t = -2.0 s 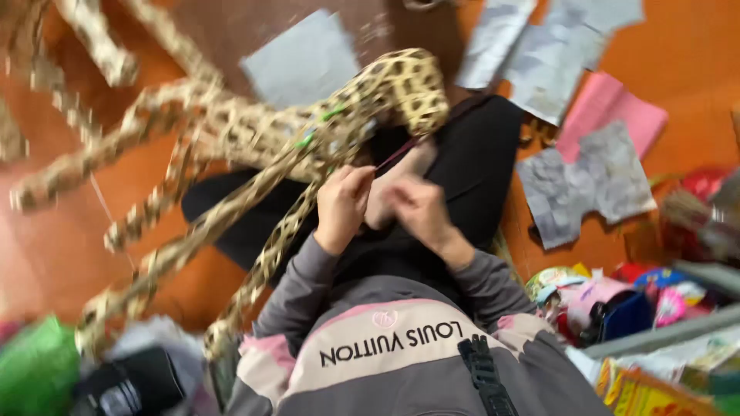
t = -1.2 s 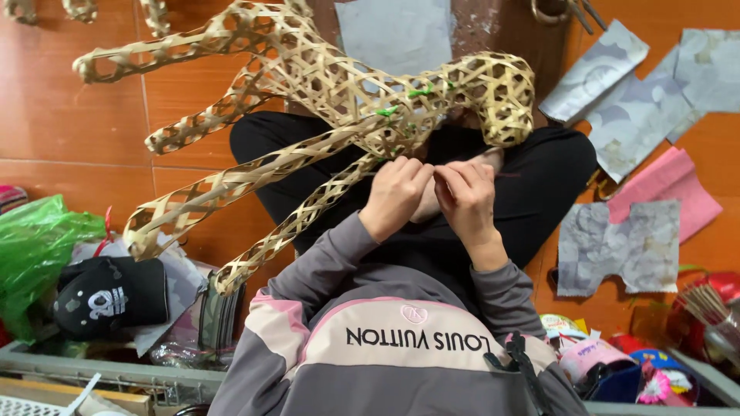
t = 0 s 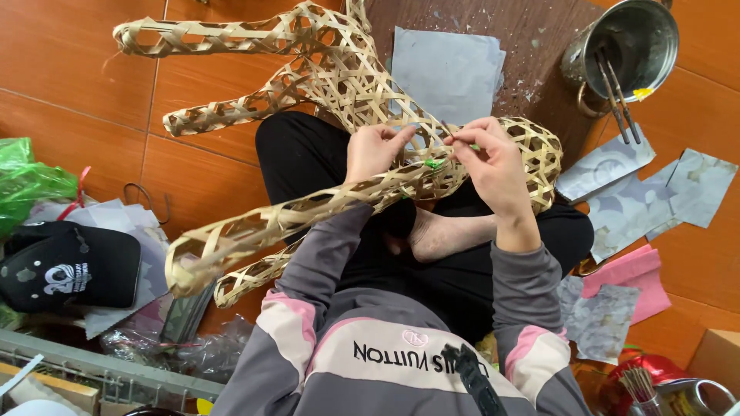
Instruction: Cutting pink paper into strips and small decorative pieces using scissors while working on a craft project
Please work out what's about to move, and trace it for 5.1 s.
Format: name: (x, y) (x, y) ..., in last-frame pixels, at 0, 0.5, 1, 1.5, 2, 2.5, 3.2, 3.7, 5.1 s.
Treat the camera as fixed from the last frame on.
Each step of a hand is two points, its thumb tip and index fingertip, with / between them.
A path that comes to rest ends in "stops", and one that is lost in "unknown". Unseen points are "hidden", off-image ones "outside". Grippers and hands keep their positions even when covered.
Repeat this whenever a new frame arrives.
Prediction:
woven bamboo animal frame: (376, 110) (372, 103) (369, 108) (370, 105) (375, 101) (375, 94) (370, 103) (386, 125) (417, 87)
thin red stick: (449, 131) (407, 93) (394, 105) (386, 115) hidden hidden hidden hidden hidden
left hand: (416, 129)/(405, 142) (410, 135)/(408, 148) (408, 134)/(404, 144) (404, 140)/(404, 147) (377, 109)/(358, 93) (380, 113)/(364, 103) (374, 105)/(362, 102) (337, 95)/(360, 51) (408, 124)/(409, 98)
right hand: (456, 145)/(443, 141) (406, 92)/(405, 99) (394, 105)/(389, 109) (393, 125)/(390, 116) (391, 120)/(381, 111) (400, 127)/(383, 115) (383, 124)/(381, 112) (393, 139)/(385, 134) (481, 141)/(473, 144)

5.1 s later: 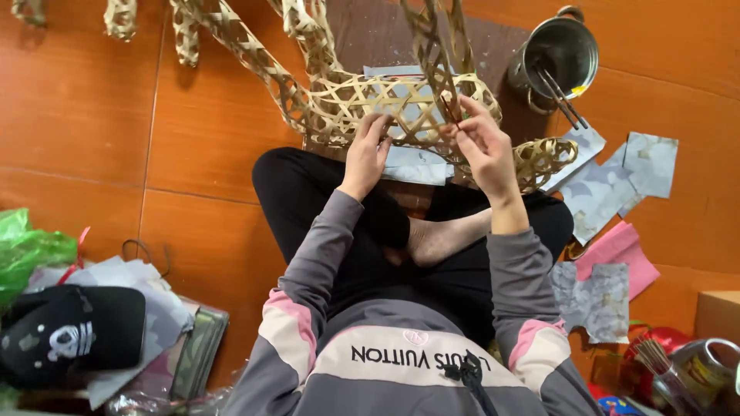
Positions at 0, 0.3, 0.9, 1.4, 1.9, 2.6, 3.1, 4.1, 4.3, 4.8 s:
woven bamboo animal frame: (393, 110) (403, 110) (407, 107) (406, 109) (403, 111) (409, 110) stops
thin red stick: hidden (426, 166) (434, 156) (436, 146) (433, 147) (431, 131) (415, 126) (428, 117) (430, 118) hidden
left hand: (392, 138)/(390, 115) (390, 134)/(388, 116) (384, 131)/(383, 110) (396, 138)/(389, 117) (393, 137)/(388, 119) (388, 126)/(388, 117) (387, 130)/(380, 115) (435, 119)/(429, 114) (426, 119)/(420, 118) (427, 124)/(418, 122)
right hand: (460, 134)/(453, 137) (417, 179)/(417, 174) (407, 151)/(409, 150) (423, 135)/(422, 137) (417, 135)/(416, 137) (434, 130)/(420, 136) (421, 122)/(406, 132) (450, 130)/(473, 108) stops

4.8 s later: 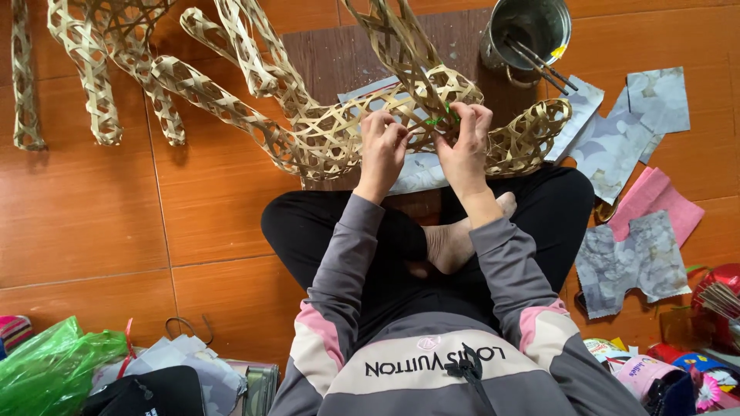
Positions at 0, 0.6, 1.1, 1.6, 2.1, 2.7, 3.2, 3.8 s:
left hand: (411, 132)/(402, 134) (415, 132)/(406, 134) (414, 137)/(407, 135) (420, 132)/(412, 133) (417, 137)/(402, 116) (362, 194)/(339, 160) unknown
right hand: (433, 134)/(452, 104) (433, 134)/(451, 104) (436, 133)/(455, 103) (439, 136)/(455, 108) (445, 140)/(452, 106) (569, 143)/(597, 105) (435, 151)/(429, 138) (423, 150)/(446, 131)

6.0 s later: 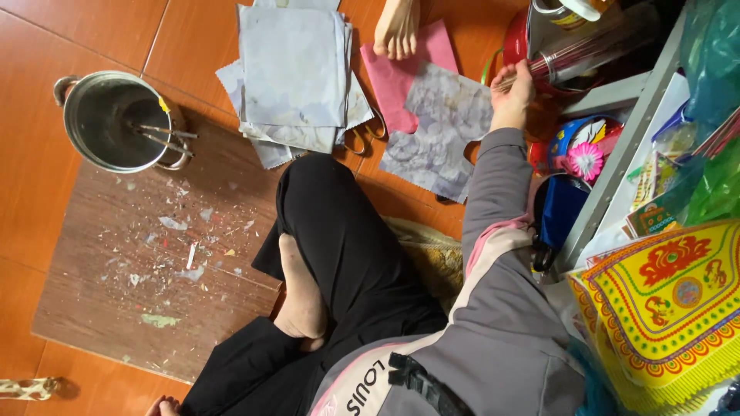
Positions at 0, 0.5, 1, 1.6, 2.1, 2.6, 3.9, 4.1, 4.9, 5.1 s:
bundle of red sticks: (561, 64) (480, 106) (222, 106) (230, 148) stops
folded pink paper: (407, 75) (407, 75) (407, 75) (407, 75) (424, 70) (330, 123) outside (78, 378) (138, 282) (134, 285)
gold-handled scissors: (361, 129) (361, 129) (361, 129) (361, 129) (361, 129) hidden (274, 255) (218, 285) (205, 304) (203, 305)
right hand: (523, 58)/(518, 63) (429, 134)/(431, 144) (244, 161)/(253, 158) (244, 159)/(249, 159) (391, 104)/(402, 86) (363, 163)/(355, 156) (297, 281)/(274, 256) (236, 299)/(225, 282) (196, 310)/(218, 313) (191, 310)/(216, 312)

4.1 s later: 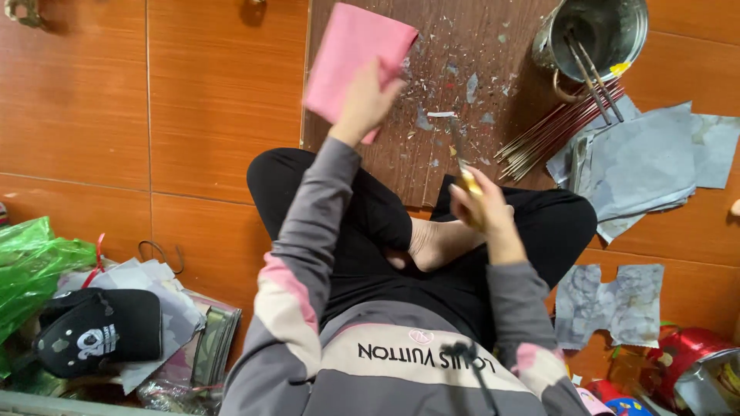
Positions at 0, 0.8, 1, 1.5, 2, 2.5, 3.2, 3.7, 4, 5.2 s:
folded pink paper: (358, 69) (392, 62) (393, 61) (375, 75) (377, 89) (382, 90) (394, 108) (398, 113) (396, 117) (371, 74)
gold-handled scissors: (465, 171) (426, 158) (428, 157) (423, 168) (417, 162) (417, 161) (426, 154) (433, 142) (434, 133) (410, 161)
left hand: (393, 85)/(382, 74) (386, 115)/(378, 120) (394, 109)/(386, 111) (399, 114)/(391, 123) (400, 131)/(391, 137) (402, 129)/(392, 141) (411, 148)/(398, 162) (410, 153)/(399, 165) (411, 157)/(400, 168) (390, 109)/(382, 123)
right hand: (455, 192)/(462, 173) (420, 150)/(410, 166) (425, 147)/(412, 165) (413, 156)/(416, 160) (406, 156)/(406, 158) (408, 155)/(408, 169) (418, 143)/(415, 161) (423, 130)/(418, 150) (425, 121)/(423, 137) (398, 156)/(400, 153)

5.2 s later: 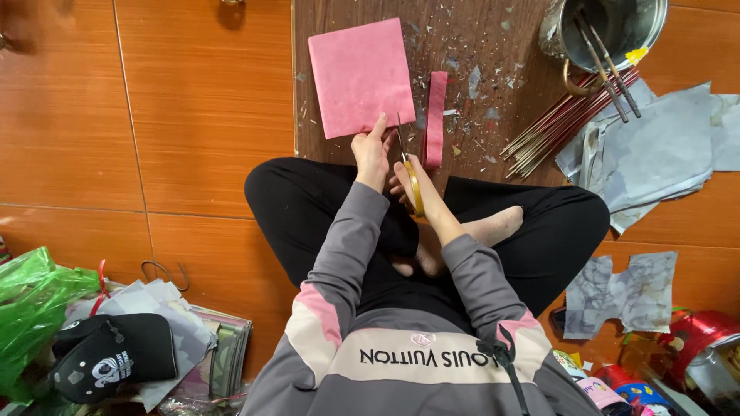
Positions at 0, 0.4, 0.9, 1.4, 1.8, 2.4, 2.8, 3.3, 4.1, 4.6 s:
folded pink paper: (362, 77) (368, 85) (373, 87) (382, 97) (382, 106) (388, 113) (383, 118) (372, 101) (370, 83) (382, 95)
gold-handled scissors: (408, 164) (410, 158) (411, 159) (417, 156) (416, 150) (426, 132) (425, 117) (416, 136) (408, 157) (409, 153)
left hand: (384, 112)/(377, 125) (389, 121)/(381, 133) (393, 121)/(385, 134) (398, 136)/(389, 150) (400, 140)/(390, 155) (403, 145)/(394, 157) (405, 152)/(394, 160) (379, 132)/(373, 142) (383, 110)/(368, 119) (392, 127)/(377, 130)
right hand: (396, 162)/(398, 156) (399, 157)/(397, 152) (402, 154)/(400, 165) (404, 149)/(403, 164) (409, 138)/(406, 153) (416, 120)/(412, 130) (411, 109)/(410, 124) (395, 143)/(407, 119) (391, 151)/(393, 145) (400, 142)/(401, 159)

